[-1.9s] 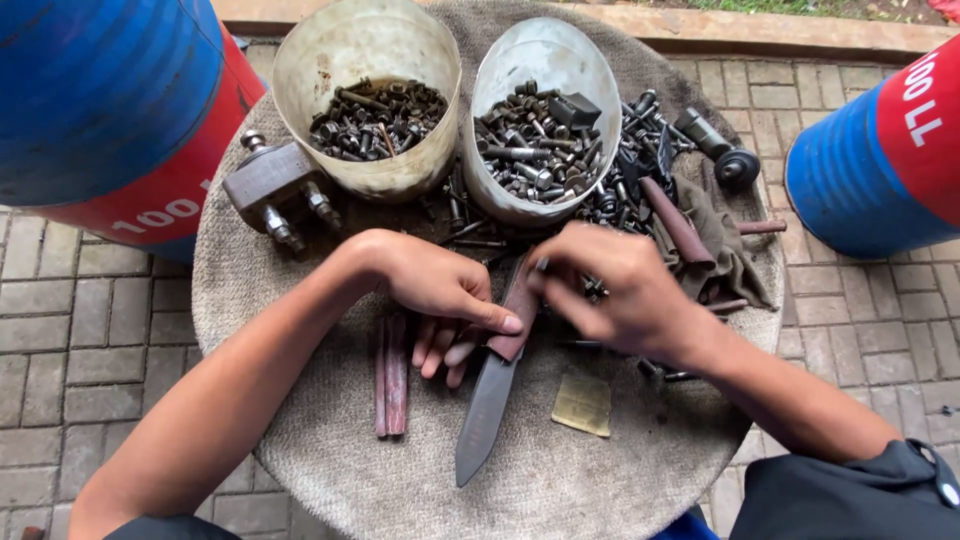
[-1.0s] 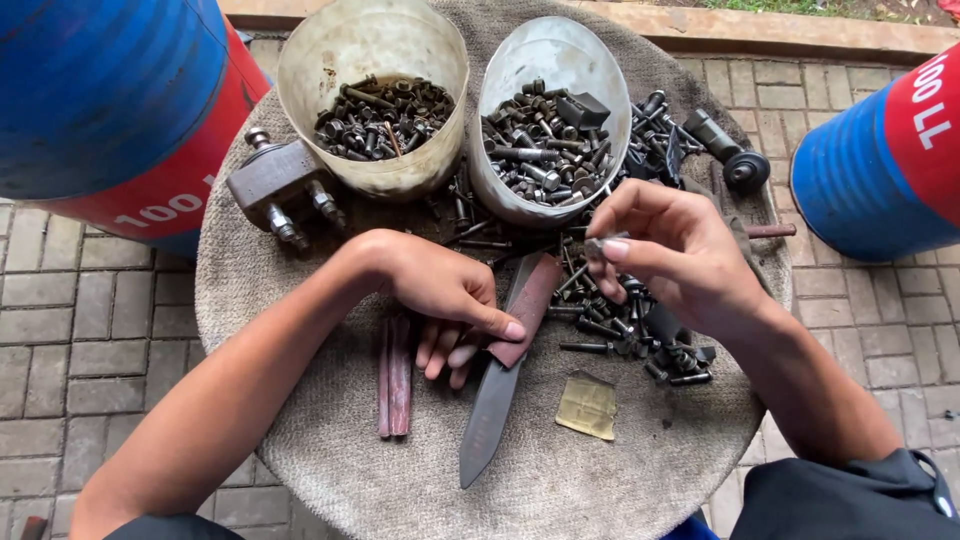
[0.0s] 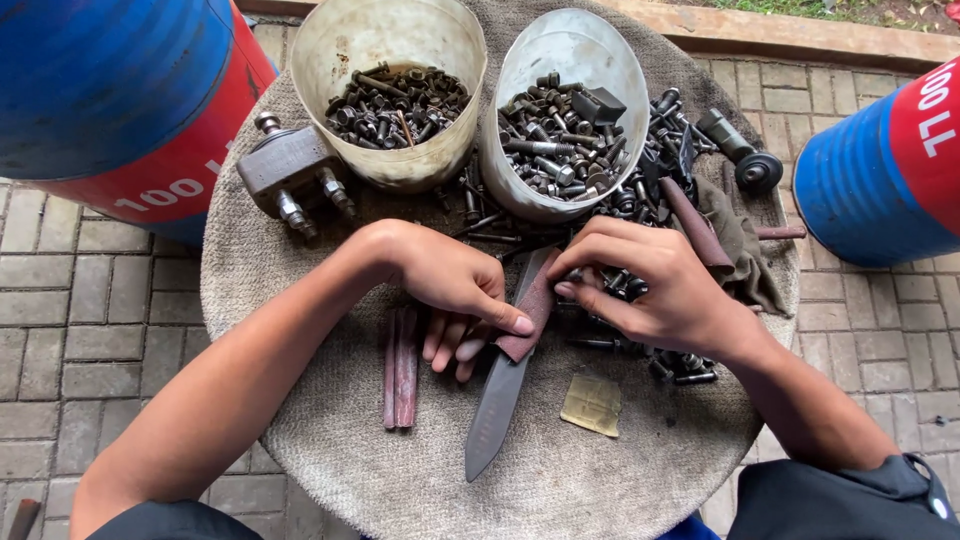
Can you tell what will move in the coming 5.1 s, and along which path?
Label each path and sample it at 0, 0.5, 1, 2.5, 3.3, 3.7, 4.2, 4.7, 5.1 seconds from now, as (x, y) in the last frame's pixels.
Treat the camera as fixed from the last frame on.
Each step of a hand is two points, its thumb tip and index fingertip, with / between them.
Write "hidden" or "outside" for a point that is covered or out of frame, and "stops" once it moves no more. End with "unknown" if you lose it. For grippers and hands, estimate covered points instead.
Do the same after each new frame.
small metal bolt: (571, 279) (578, 262) (569, 263) (547, 273) (558, 253) (546, 293) (542, 297) (547, 297) (556, 263)
right hand: (557, 280)/(548, 276) (569, 271)/(564, 269) (563, 268)/(551, 259) (536, 283)/(534, 273) (552, 265)/(549, 255) (539, 300)/(533, 293) (538, 309)/(530, 300) (541, 312)/(534, 304) (551, 275)/(549, 267)

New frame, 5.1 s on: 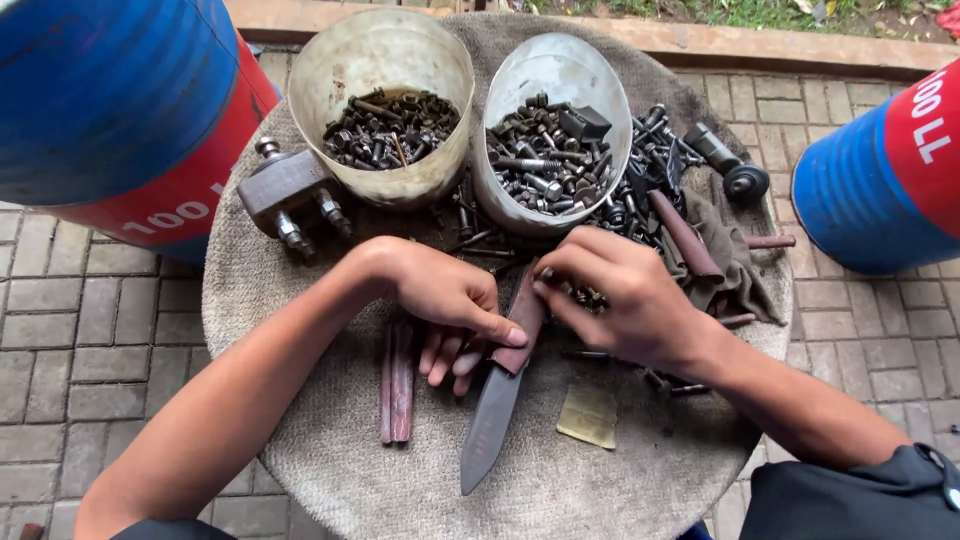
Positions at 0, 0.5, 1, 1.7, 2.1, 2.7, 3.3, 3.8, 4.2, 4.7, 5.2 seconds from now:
small metal bolt: (546, 274) (542, 287) (534, 308) (552, 280) (547, 277) (551, 262) (537, 287) (537, 284) (548, 270) stops
right hand: (542, 286)/(539, 278) (535, 301)/(532, 292) (530, 322)/(527, 316) (545, 290)/(547, 289) (540, 287)/(539, 285) (546, 273)/(541, 268) (527, 295)/(524, 291) (529, 297)/(524, 290) (541, 282)/(541, 278) (541, 280)/(534, 269) (546, 275)/(541, 261)

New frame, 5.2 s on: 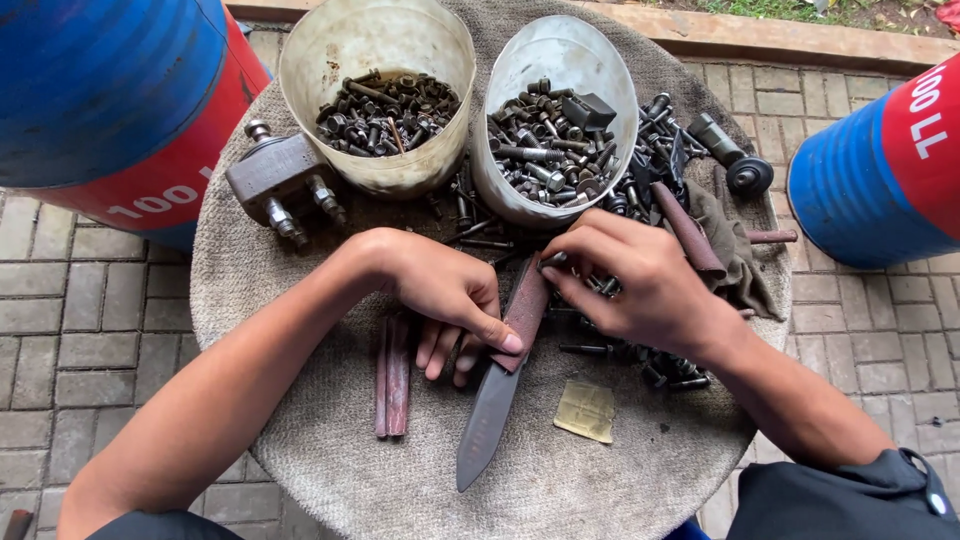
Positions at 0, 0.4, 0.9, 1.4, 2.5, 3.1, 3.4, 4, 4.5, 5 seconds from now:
small metal bolt: (555, 261) (540, 286) (543, 285) (544, 265) (553, 247) (540, 281) (545, 268) (557, 246) (551, 259) (549, 270)
right hand: (548, 268)/(544, 254) (531, 296)/(526, 288) (533, 290)/(528, 286) (536, 273)/(536, 270) (548, 259)/(544, 251) (528, 291)/(520, 279) (540, 277)/(533, 269) (550, 259)/(545, 247) (542, 272)/(537, 262) (544, 285)/(537, 276)

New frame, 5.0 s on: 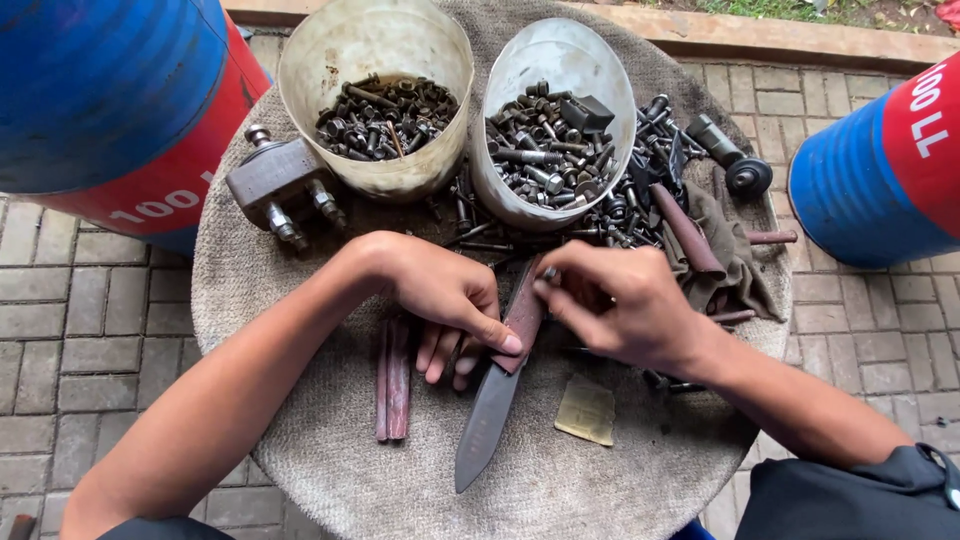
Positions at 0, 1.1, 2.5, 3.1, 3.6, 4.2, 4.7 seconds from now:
small metal bolt: (549, 273) (561, 244) (592, 232) (557, 322) (535, 344) (535, 316) (542, 315)
left hand: (525, 359)/(468, 381) (528, 359)/(473, 382) (560, 296)/(495, 306) (548, 304)/(522, 287) (533, 308)/(484, 320) (535, 296)/(494, 327) (545, 291)/(502, 317)
right hand: (544, 288)/(537, 279) (553, 252)/(551, 240) (580, 237)/(585, 228) (547, 318)/(535, 317) (527, 346)/(521, 343) (530, 320)/(523, 319) (537, 319)/(529, 313)

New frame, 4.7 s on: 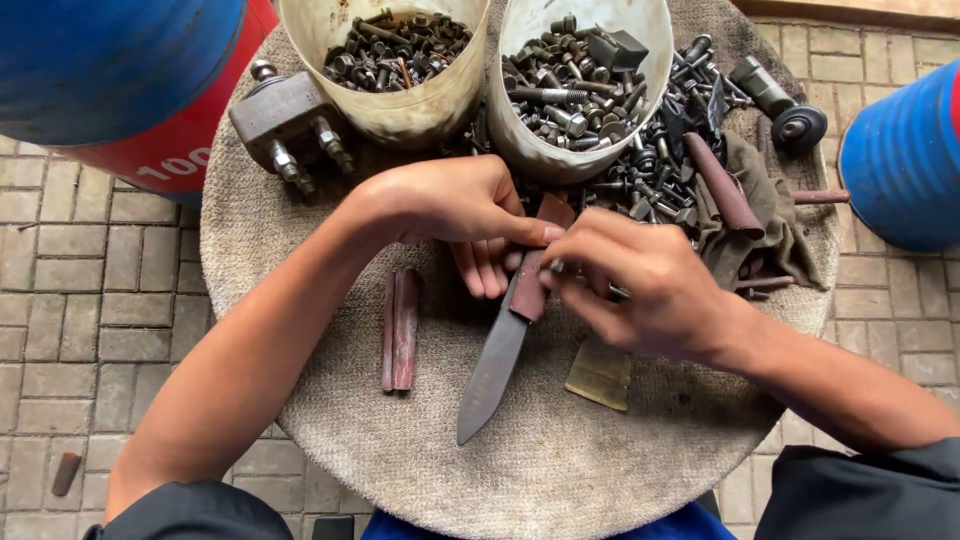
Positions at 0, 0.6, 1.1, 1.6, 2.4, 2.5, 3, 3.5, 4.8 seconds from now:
small metal bolt: (555, 267) (541, 305) (542, 300) (537, 299) (555, 250) (540, 299) (537, 301) (539, 307) (550, 270)
right hand: (550, 272)/(541, 264) (536, 310)/(532, 307) (531, 306)/(530, 303) (533, 306)/(529, 306) (549, 258)/(549, 256) (529, 309)/(527, 305) (527, 314)/(526, 314) (530, 316)/(523, 310) (547, 287)/(542, 280)

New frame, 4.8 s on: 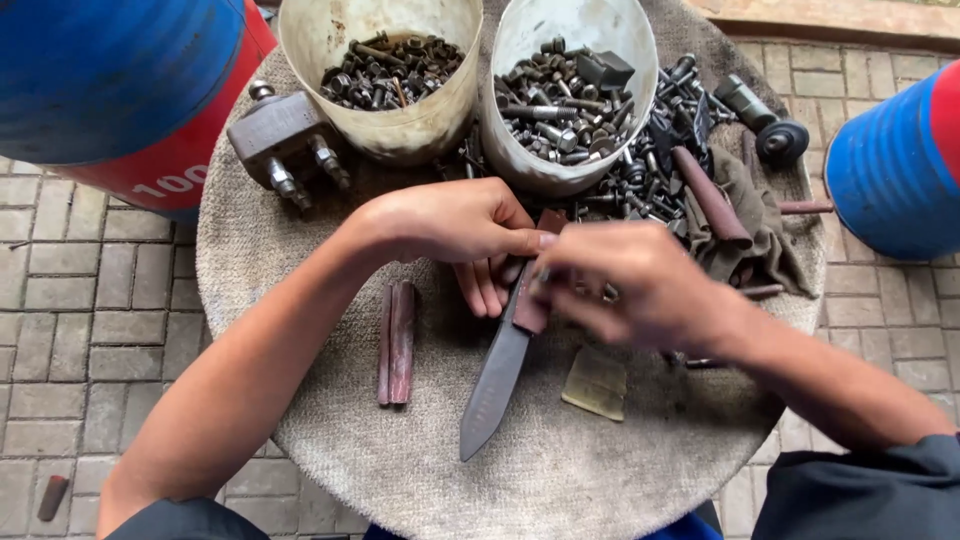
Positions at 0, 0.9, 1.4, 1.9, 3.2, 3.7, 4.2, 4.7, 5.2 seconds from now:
small metal bolt: (542, 278) (532, 308) (531, 314) (535, 302) (578, 210) (570, 220) (560, 247) stops
left hand: (554, 243)/(516, 284) (549, 246)/(514, 285) (552, 249)/(514, 287) (557, 246)/(515, 285) (533, 302)/(504, 299) (533, 296)/(506, 290) (545, 304)/(509, 290) (544, 299)/(510, 288) (541, 309)/(507, 295)
right hand: (540, 295)/(535, 288) (534, 314)/(519, 311) (525, 328)/(515, 316) (530, 315)/(524, 311) (571, 222)/(572, 216) (558, 235)/(559, 228) (553, 259)/(546, 256) (544, 268)/(540, 262) (548, 261)/(544, 255)

